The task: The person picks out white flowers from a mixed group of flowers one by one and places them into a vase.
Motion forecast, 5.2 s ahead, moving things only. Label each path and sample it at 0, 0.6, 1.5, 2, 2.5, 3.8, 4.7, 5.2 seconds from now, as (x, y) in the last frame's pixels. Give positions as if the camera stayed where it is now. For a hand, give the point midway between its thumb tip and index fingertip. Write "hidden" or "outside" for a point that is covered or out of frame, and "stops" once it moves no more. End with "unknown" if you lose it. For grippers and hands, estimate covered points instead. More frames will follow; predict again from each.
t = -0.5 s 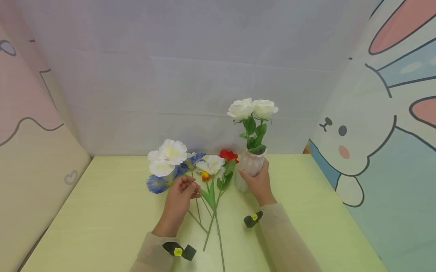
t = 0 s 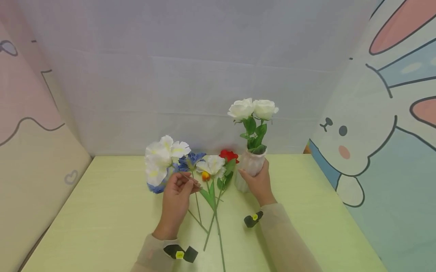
white iris flower: (165, 159) (178, 148) (208, 116) (222, 117) (251, 122) (282, 127) (278, 137) (273, 137)
left hand: (191, 178) (209, 166) (237, 143) (247, 136) (260, 143) (270, 139) (265, 145) (253, 143)

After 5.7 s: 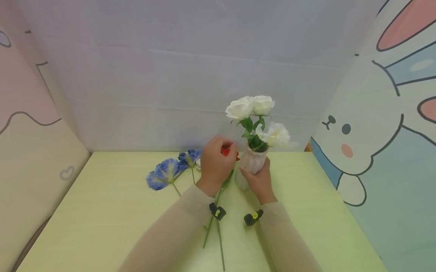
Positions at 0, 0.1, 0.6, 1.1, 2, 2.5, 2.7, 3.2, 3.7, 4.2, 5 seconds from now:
white iris flower: (199, 162) (199, 162) (199, 162) (199, 162) (215, 158) (209, 156) (204, 154) (194, 148) (197, 139) (191, 138) hidden
left hand: (232, 145) (227, 147) (209, 163) (207, 184) (213, 192) (214, 189) (210, 187) (203, 182) (204, 179) (204, 179) (211, 177)

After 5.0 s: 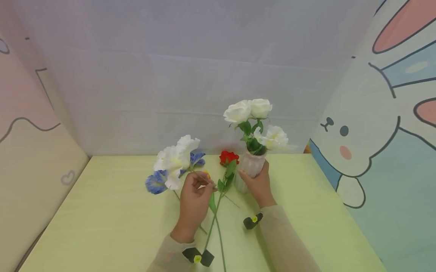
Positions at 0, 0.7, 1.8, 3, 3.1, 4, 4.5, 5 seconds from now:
white iris flower: (176, 159) (168, 154) (180, 137) (232, 123) (235, 124) (241, 133) (244, 138) (247, 143)
left hand: (209, 180) (208, 165) (218, 142) (240, 139) (242, 140) unknown

